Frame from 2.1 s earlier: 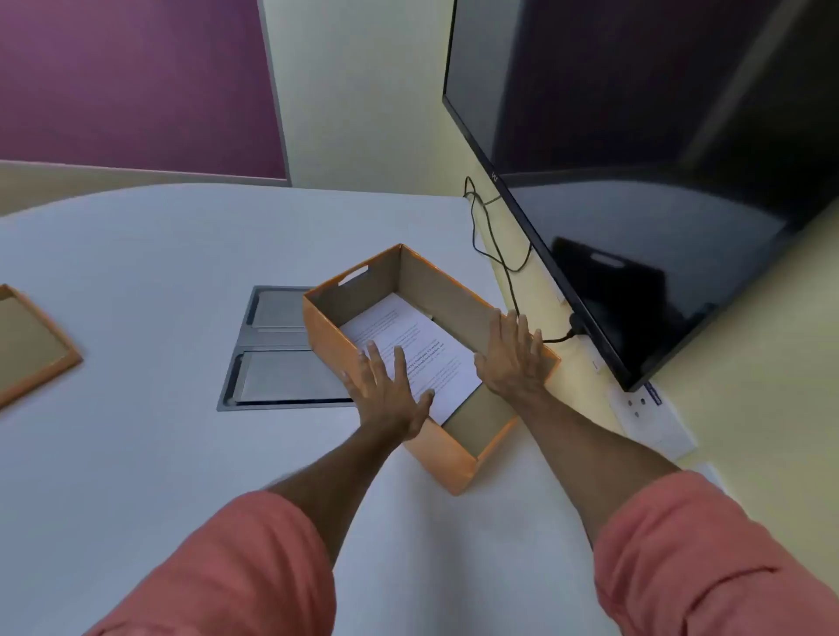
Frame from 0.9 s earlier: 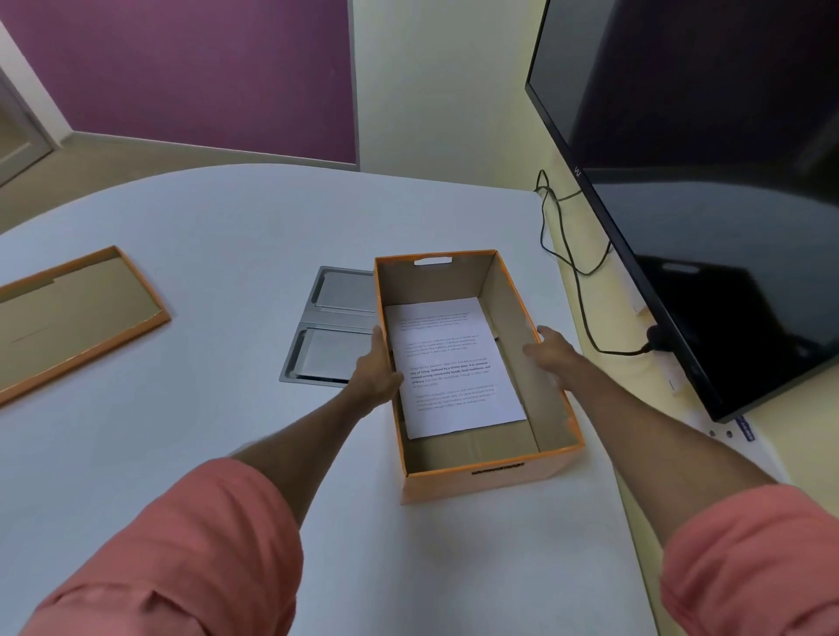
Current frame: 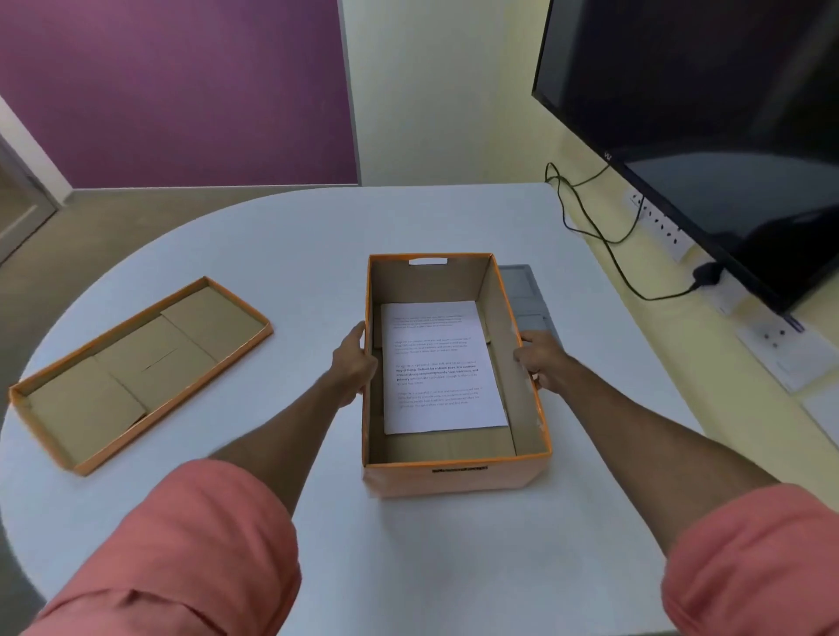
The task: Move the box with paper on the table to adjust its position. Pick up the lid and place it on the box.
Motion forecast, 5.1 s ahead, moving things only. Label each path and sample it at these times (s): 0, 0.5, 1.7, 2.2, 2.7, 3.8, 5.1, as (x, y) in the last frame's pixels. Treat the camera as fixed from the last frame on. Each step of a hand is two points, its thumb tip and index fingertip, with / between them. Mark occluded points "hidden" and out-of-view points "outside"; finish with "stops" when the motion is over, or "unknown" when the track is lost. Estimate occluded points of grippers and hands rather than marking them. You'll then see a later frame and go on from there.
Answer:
orange cardboard box with paper: (450, 374) (432, 443) outside stops
orange box lid: (142, 370) (142, 370) (142, 370) (142, 370) (142, 370) (187, 369) (231, 372)
left hand: (372, 364)/(362, 321) (363, 413)/(355, 367) (369, 389)/(339, 345) (265, 382)/(237, 344) (139, 378)/(124, 348) (184, 397)/(175, 380) (140, 372)/(144, 358)
right hand: (520, 363)/(511, 360) (526, 404)/(511, 390) (442, 381)/(455, 333) (314, 371)/(326, 324) (172, 370)/(195, 333) (202, 392)/(202, 370) (273, 357)/(289, 319)

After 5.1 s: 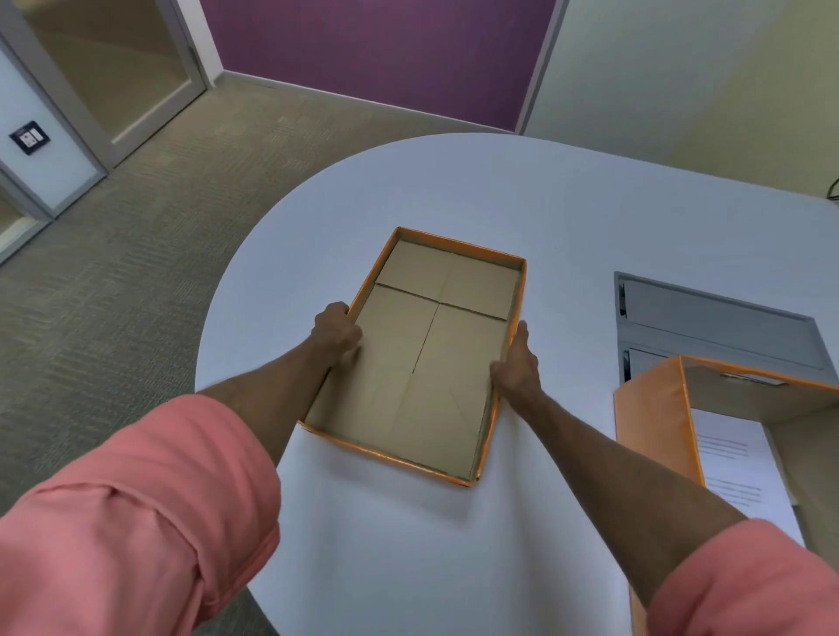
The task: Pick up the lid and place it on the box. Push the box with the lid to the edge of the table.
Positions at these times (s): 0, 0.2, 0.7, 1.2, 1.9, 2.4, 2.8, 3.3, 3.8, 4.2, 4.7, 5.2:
orange box lid: (422, 351) (457, 331) (632, 340) (754, 457) outside outside outside outside (802, 519) (785, 525) (783, 529) (791, 556)
left hand: (352, 336)/(353, 318) (377, 330)/(378, 296) (553, 355)/(549, 302) (703, 463)/(682, 416) outside outside outside/(743, 400) (782, 392)/(734, 401) (734, 468)/(712, 442) (729, 471)/(705, 454) (726, 477)/(697, 457) (745, 515)/(694, 474)
right hand: (504, 366)/(529, 321) (551, 344)/(557, 308) (782, 376)/(779, 326) outside outside outside outside outside outside outside outside outside

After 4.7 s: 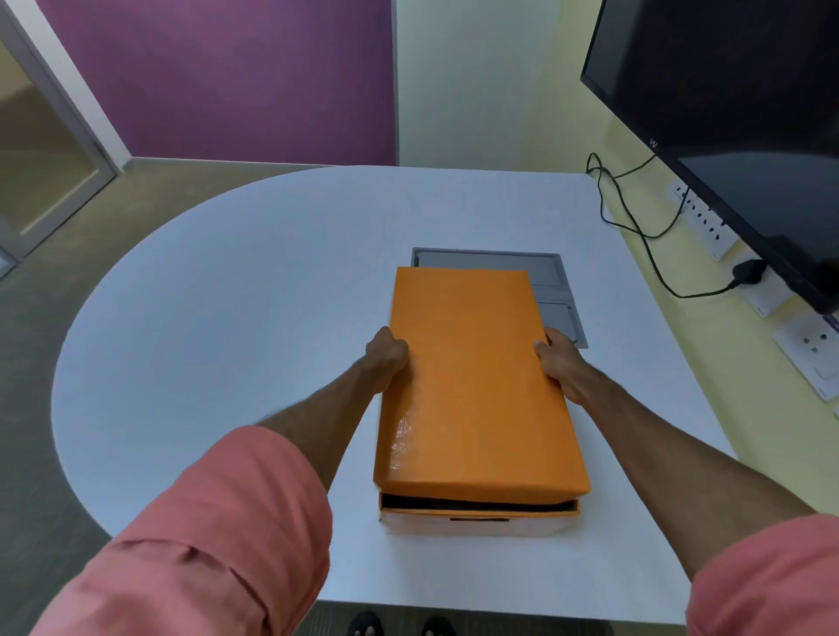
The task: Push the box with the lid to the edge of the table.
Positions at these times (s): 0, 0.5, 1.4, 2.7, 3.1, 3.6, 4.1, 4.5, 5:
orange cardboard box with paper: (478, 519) (478, 519) (478, 519) (478, 519) (478, 519) (431, 596) outside outside outside
orange box lid: (475, 378) (475, 394) (470, 400) (472, 400) (475, 401) (475, 404) (510, 409) (609, 429) (692, 441)
left hand: (401, 340)/(399, 338) (404, 358)/(389, 346) (443, 408)/(421, 369) (461, 362)/(442, 324) (455, 356)/(435, 322) (385, 336)/(388, 369) (428, 333)/(423, 365) (529, 405)/(503, 382) (622, 421)/(582, 396)
right hand: (540, 341)/(531, 333) (540, 359)/(549, 348) (495, 411)/(511, 376) (471, 351)/(484, 321) (473, 350)/(486, 317) (537, 362)/(548, 391) (582, 382)/(579, 408) (675, 422)/(676, 422) (762, 431)/(756, 433)

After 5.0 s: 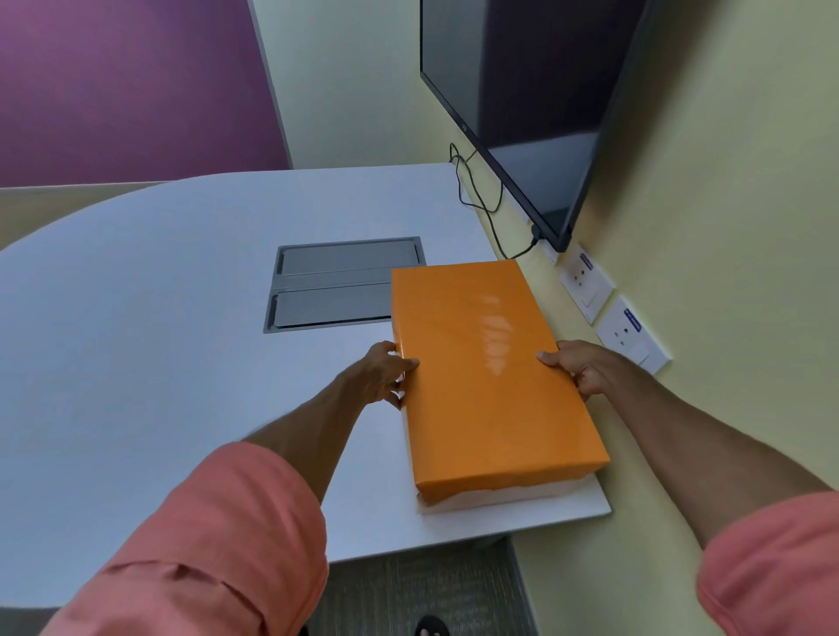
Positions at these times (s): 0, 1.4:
orange cardboard box with paper: (505, 497) (530, 507)
orange box lid: (485, 375) (516, 386)
left hand: (419, 368)/(398, 354) (447, 351)/(416, 331)
right hand: (534, 356)/(540, 361) (535, 337)/(558, 316)

